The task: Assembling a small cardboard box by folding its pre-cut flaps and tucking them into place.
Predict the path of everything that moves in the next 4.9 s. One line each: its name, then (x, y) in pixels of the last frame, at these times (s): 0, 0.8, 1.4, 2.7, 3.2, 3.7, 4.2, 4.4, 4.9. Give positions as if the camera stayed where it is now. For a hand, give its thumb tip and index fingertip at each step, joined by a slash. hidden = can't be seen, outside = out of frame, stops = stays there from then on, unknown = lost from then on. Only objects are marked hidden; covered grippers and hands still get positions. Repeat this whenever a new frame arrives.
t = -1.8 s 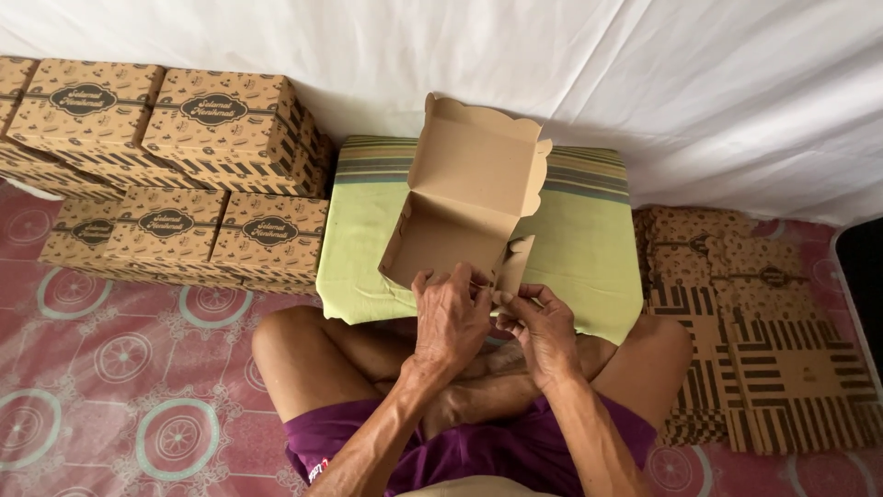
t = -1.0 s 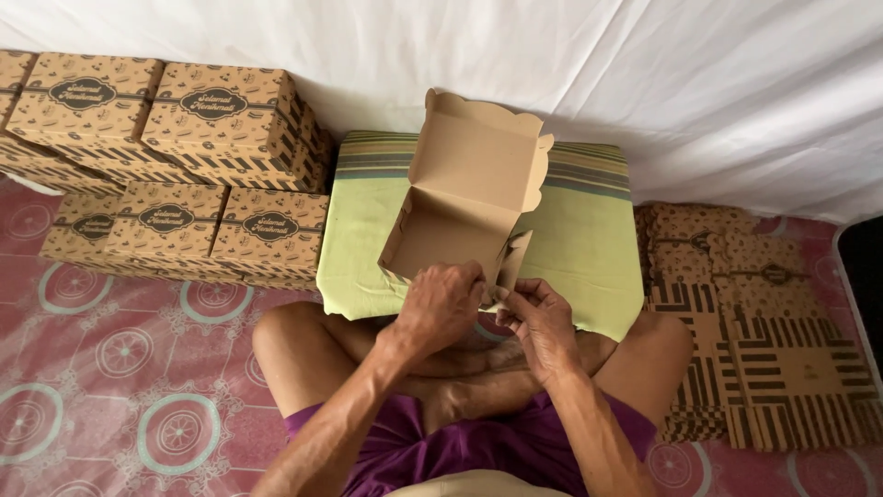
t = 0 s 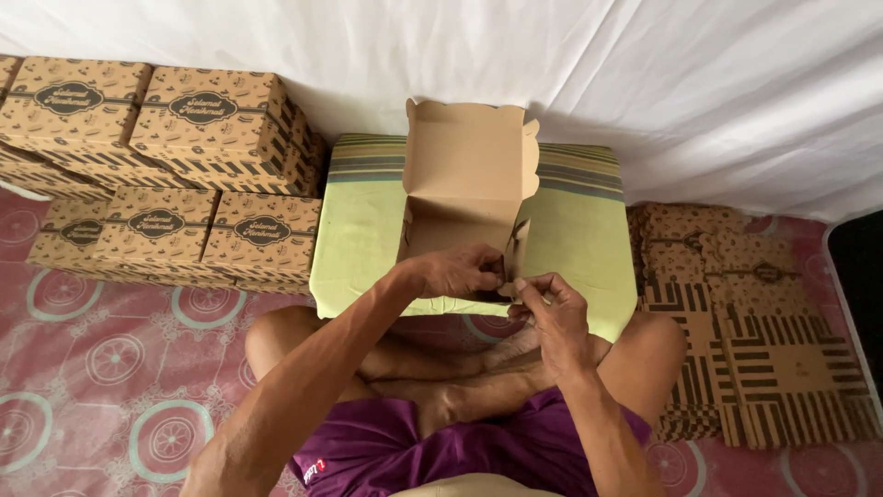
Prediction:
left hand: (499, 283)/(495, 288) (497, 287)/(492, 293) (502, 271)/(491, 273) (398, 271)/(388, 288) (400, 268)/(388, 282) (402, 262)/(389, 276) (404, 267)/(390, 272) (406, 272)/(388, 271) (397, 256)/(385, 263)
right hand: (519, 280)/(522, 289) (513, 286)/(523, 297) (511, 286)/(527, 299) (507, 279)/(528, 301) (502, 277)/(529, 298) (500, 271)/(524, 295) (497, 280)/(516, 289) (500, 281)/(519, 289) (504, 273)/(526, 290)

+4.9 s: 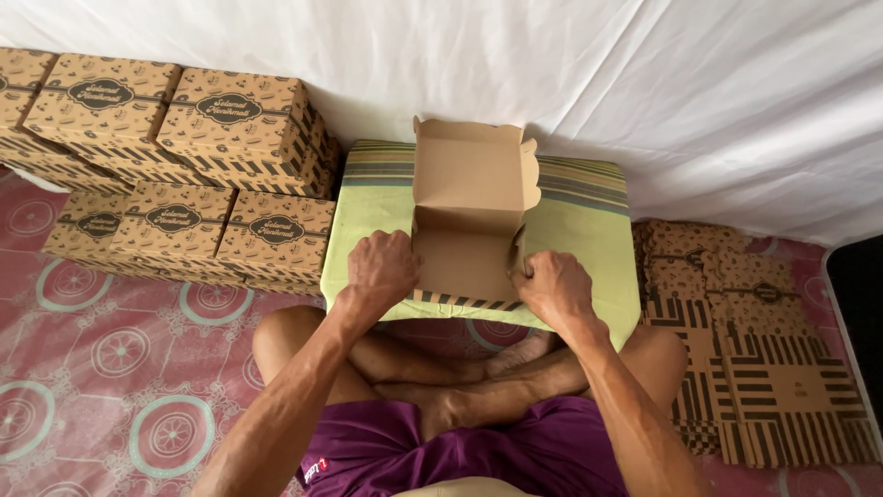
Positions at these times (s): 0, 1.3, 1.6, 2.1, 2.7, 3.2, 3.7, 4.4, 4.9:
left hand: (412, 257)/(399, 263) (519, 236)/(502, 244) (510, 242)/(500, 249) (504, 252)/(499, 262) (501, 260)/(497, 268) (506, 253)/(502, 259) (504, 253)/(501, 260) (500, 258)/(492, 261) (410, 240)/(406, 253)
right hand: (515, 279)/(537, 296) (522, 259)/(522, 275) (524, 264)/(520, 276) (523, 259)/(527, 270) (519, 259)/(523, 270) (520, 262)/(524, 272) (534, 259)/(525, 273) (510, 254)/(522, 275) (518, 249)/(528, 265)

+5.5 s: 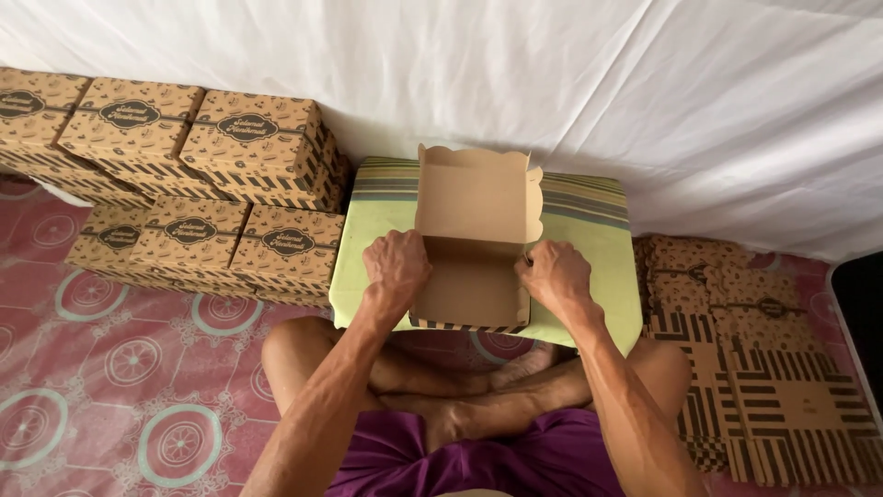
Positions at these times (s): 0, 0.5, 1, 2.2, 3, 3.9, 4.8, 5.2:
left hand: (413, 254)/(412, 261) (412, 255)/(411, 261) (416, 245)/(409, 253) (408, 246)/(409, 248) (414, 250)/(409, 251) (413, 286)/(405, 298) (406, 296)/(398, 305) (438, 307)/(413, 324)
right hand: (527, 264)/(538, 285) (519, 258)/(541, 284) (523, 248)/(534, 266) (516, 253)/(528, 266) (514, 256)/(529, 270) (511, 304)/(535, 318) (511, 303)/(529, 307) (526, 291)/(536, 301)

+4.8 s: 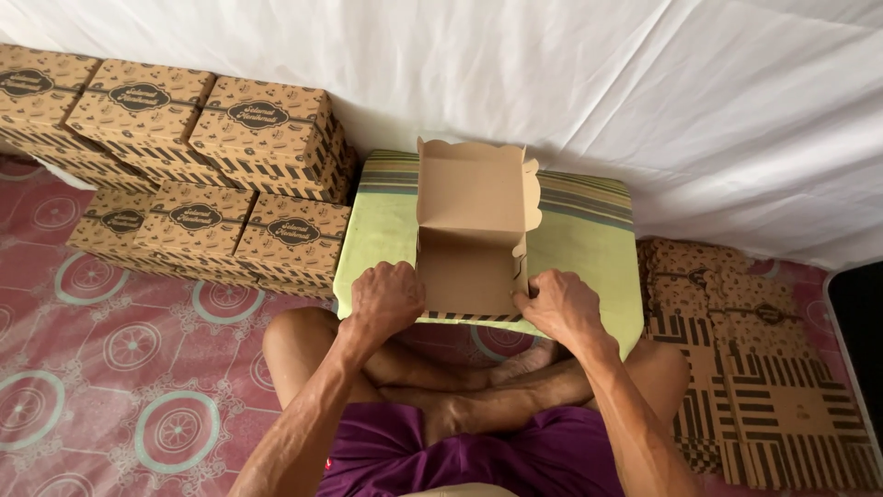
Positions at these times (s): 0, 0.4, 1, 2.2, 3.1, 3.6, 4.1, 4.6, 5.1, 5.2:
small brown cardboard box with scalloped lid: (472, 232) (464, 237) (499, 249) (507, 243) (510, 244) (504, 244) (504, 245) (504, 241) (512, 241) (512, 242)
left hand: (411, 288)/(403, 297) (444, 300)/(418, 316) (424, 234)/(425, 244) (398, 237)/(430, 258) (408, 240)/(419, 247) (382, 228)/(408, 251) (404, 232)/(412, 260) (412, 230)/(406, 231) (420, 247)/(431, 234) (423, 251)/(434, 235)
right hand: (516, 298)/(534, 302) (531, 286)/(540, 297) (581, 249)/(579, 242) (452, 292)/(444, 281) (448, 286)/(436, 276) (442, 289)/(433, 282) (440, 290)/(432, 288) (449, 277)/(439, 274) (455, 265)/(448, 240) (456, 260)/(453, 227)

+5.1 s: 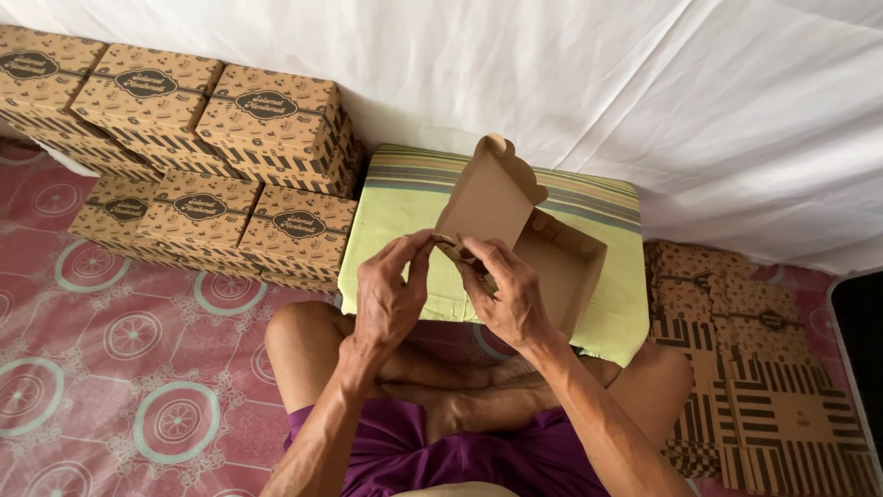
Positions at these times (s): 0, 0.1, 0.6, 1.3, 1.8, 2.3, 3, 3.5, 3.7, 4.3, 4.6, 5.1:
left hand: (428, 245)/(439, 231) (431, 248)/(442, 233) (438, 254)/(446, 226) (438, 253)/(447, 228) (454, 257)/(441, 258) (444, 254)/(445, 255) (442, 252)/(440, 255) (445, 255)/(442, 259) (445, 253)/(441, 257) (446, 252)/(443, 255) (450, 252)/(447, 257) (433, 258)/(432, 244)
right hand: (462, 264)/(457, 238) (463, 259)/(462, 225) (457, 259)/(460, 218) (455, 249)/(450, 242) (457, 249)/(454, 245) (459, 251)/(459, 250) (458, 252)/(457, 253) (454, 254)/(455, 252) (456, 255)/(459, 253) (448, 245)/(447, 246) (449, 246)/(448, 247) (457, 241)/(457, 247)

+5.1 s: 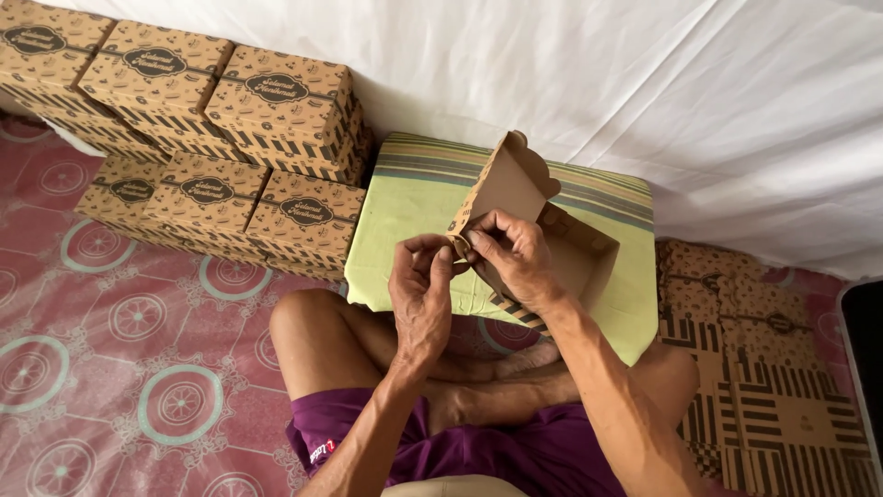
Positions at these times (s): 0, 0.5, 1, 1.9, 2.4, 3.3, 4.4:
left hand: (443, 250)/(442, 236) (454, 256)/(437, 215) (457, 256)/(451, 227) (469, 248)/(473, 230) (470, 248)/(474, 238) (466, 242)/(465, 241) (462, 258)/(457, 261)
right hand: (467, 233)/(467, 239) (460, 237)/(463, 240) (464, 245)/(470, 229) (472, 250)/(477, 256) (472, 250)/(478, 252) (478, 252)/(476, 255) (473, 265)/(476, 264)

